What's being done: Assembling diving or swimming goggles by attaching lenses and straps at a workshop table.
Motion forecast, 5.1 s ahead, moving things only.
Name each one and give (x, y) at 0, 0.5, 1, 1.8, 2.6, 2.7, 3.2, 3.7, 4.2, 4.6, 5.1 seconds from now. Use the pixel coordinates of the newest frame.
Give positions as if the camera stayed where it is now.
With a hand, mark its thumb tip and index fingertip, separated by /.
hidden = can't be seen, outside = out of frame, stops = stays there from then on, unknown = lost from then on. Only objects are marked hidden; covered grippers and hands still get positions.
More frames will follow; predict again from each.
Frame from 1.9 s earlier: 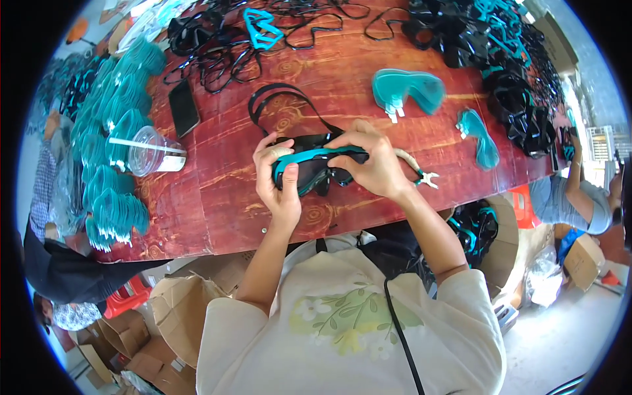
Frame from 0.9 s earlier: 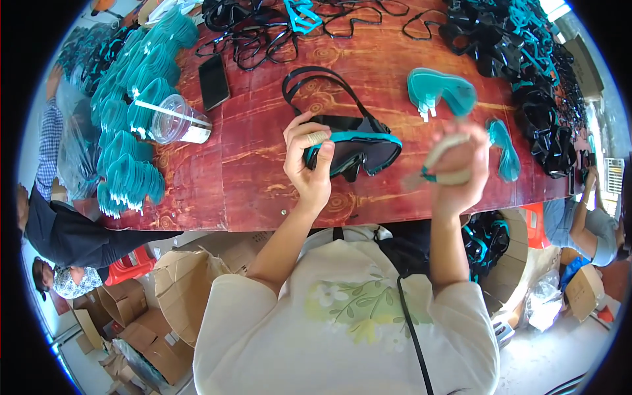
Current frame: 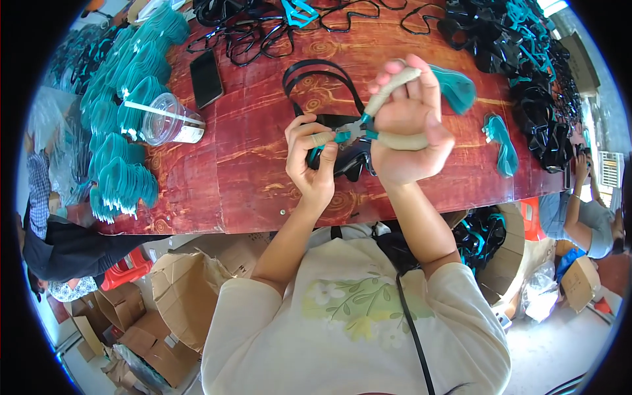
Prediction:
black and teal diving mask: (346, 148) (347, 144) (344, 145) (343, 150) (341, 143) (342, 142) (336, 134) (332, 138) (334, 139) (332, 147) (348, 149)
pliers with wrapped handles: (380, 122) (411, 145) (411, 139) (411, 128) (457, 157) (457, 160) (455, 167) stops
left hand: (338, 142)/(332, 138) (307, 130)/(306, 128) (369, 133)/(365, 123) (367, 135)/(363, 129) (366, 141)/(361, 125) (365, 151)/(359, 127) (327, 140)/(306, 124) (316, 128)/(302, 112) (312, 125)/(295, 114) (310, 132)/(293, 116) (341, 130)/(297, 103)
right hand: (445, 121)/(413, 56) (388, 140)/(389, 124) (379, 139)/(384, 130) (424, 124)/(442, 72) (452, 166)/(478, 132) (436, 157)/(459, 130) (362, 162)/(381, 128) (364, 150)/(380, 125) (368, 142)/(375, 128) (367, 162)/(378, 139) (363, 154)/(345, 137)

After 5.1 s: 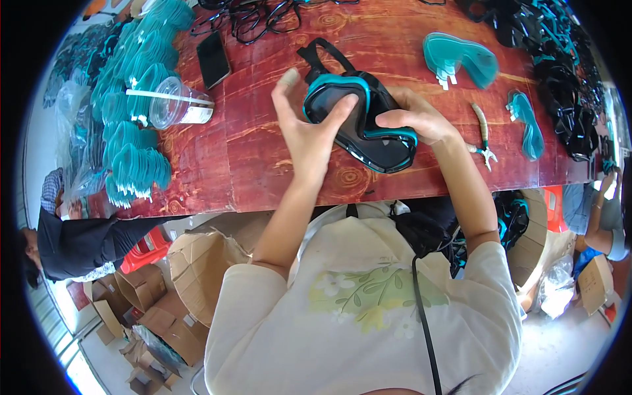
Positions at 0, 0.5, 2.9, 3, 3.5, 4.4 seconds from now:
pliers with wrapped handles: (480, 143) (480, 143) (472, 133) (440, 130) (427, 125) (409, 103)
left hand: (351, 99)/(303, 74) (371, 102)/(317, 73) (367, 126)/(352, 116) (362, 124)/(348, 115) (376, 132)/(363, 121) (349, 115)/(343, 107)
right hand: (375, 125)/(356, 108) (382, 149)/(363, 92) (548, 161)/(514, 85) (552, 204)/(500, 43) (529, 185)/(465, 52) (483, 155)/(443, 38)

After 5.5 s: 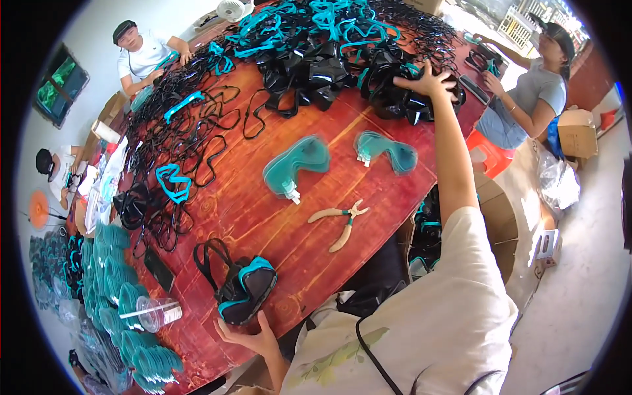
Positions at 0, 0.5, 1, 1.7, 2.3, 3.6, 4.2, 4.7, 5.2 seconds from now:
bunch of black mask skirts: (407, 89) (409, 90) (360, 17) (164, 94) (164, 94) (164, 94) (164, 94) (164, 94) hidden
bunch of black mask skirts: (301, 74) (301, 74) (301, 74) (295, 79) (309, 74) (250, 80) (209, 101) (211, 107) (211, 107)
left hand: (257, 310)/(217, 317) (259, 312)/(221, 319) (271, 315)/(229, 321) (264, 316)/(228, 319) (260, 313)/(223, 317) (261, 313)/(227, 313) (257, 313)/(221, 320) (258, 310)/(220, 316) (250, 317)/(228, 316)
right hand: (394, 84)/(428, 62) (415, 93)/(420, 76) (353, 6)/outside (314, 92)/(313, 80) (314, 103)/(323, 55) (265, 92)/(271, 62) (214, 103)/(209, 87) outside (287, 142)/(280, 123)

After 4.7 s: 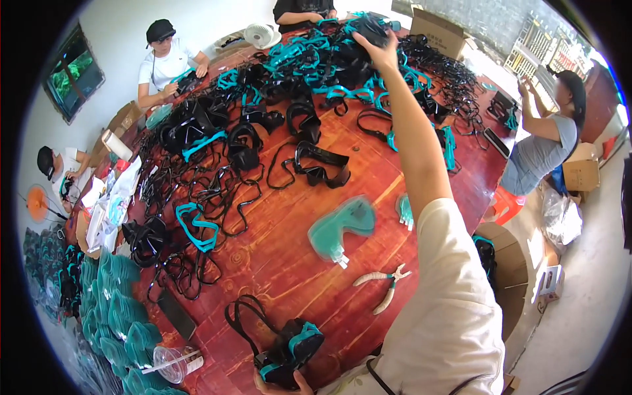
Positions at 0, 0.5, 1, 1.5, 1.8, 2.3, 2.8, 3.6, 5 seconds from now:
pliers with wrapped handles: (384, 283) (384, 283) (384, 283) (384, 283) (384, 283) (384, 283) (384, 283) (384, 283) (298, 337)
left hand: (296, 367)/(255, 373) (283, 372)/(259, 369) (293, 361)/(266, 352) (296, 356)/(265, 340) (285, 351)/(270, 341) (283, 354)/(272, 348) (285, 358)/(273, 354) (291, 345)/(285, 341) (290, 342)/(286, 340)
right hand: (359, 41)/(391, 35) (341, 206)/(336, 186) (315, 346)/(294, 330) (301, 338)/(290, 323) (291, 341)/(286, 324) (287, 348)/(289, 332) (292, 361)/(286, 341) (314, 339)/(307, 318) (326, 322)/(282, 296)

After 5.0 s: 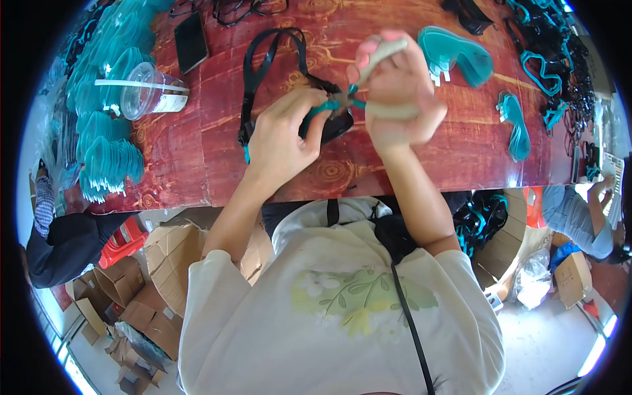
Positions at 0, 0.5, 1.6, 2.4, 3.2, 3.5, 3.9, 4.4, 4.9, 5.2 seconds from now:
black and teal diving mask: (301, 123) (301, 130) (268, 97) (327, 100) (351, 98) (352, 104) (346, 104) (340, 145) (343, 169) (329, 123)
pliers with wrapped handles: (367, 91) (353, 88) (446, 148) stops
left hand: (324, 110)/(323, 102) (326, 113)/(322, 105) (223, 139)/(203, 115) (282, 65)/(325, 58) (327, 46)/(334, 47) (348, 108)/(343, 82) (340, 106)/(337, 93) (345, 137)/(335, 98) (349, 175)/(350, 164) (322, 131)/(325, 109)
right hand: (435, 89)/(386, 31) (406, 88)/(364, 25) (291, 114)/(304, 89) (346, 94)/(381, 81) (384, 94)/(383, 80) (370, 103)/(369, 91) (360, 101)/(359, 92) (376, 155)/(377, 147) (370, 177)/(357, 158) (414, 163)/(441, 105)

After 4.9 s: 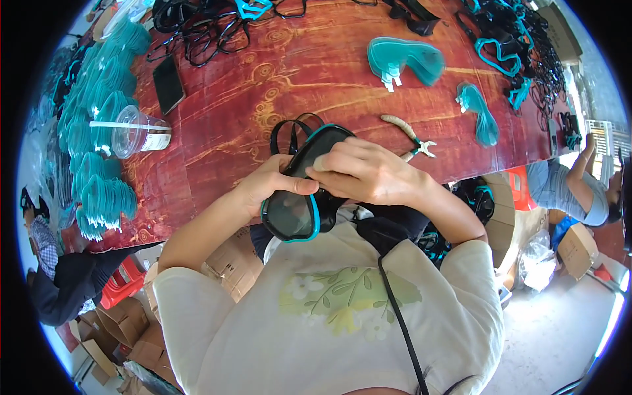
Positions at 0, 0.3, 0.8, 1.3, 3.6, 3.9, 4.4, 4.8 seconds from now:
black and teal diving mask: (311, 184) (290, 145) (266, 125) (276, 129) (322, 184) (329, 171) (310, 150) (314, 140)
pliers with wrapped handles: (411, 142) (413, 151) (414, 149) (375, 154) (348, 181) (375, 155) (494, 170) (455, 145)
left hand: (317, 188)/(319, 179) (283, 152)/(285, 133) (309, 169)/(245, 116) (323, 167)/(260, 119) (327, 153)/(345, 161) (332, 146)/(349, 150) (282, 160)/(330, 108) (315, 167)/(312, 136)
right hand: (337, 187)/(320, 172) (383, 169)/(396, 109) (545, 187)/(489, 69) (529, 234)/(449, 48) (439, 282)/(369, 118) (480, 256)/(451, 85) (563, 246)/(582, 110) (557, 207)/(524, 58)

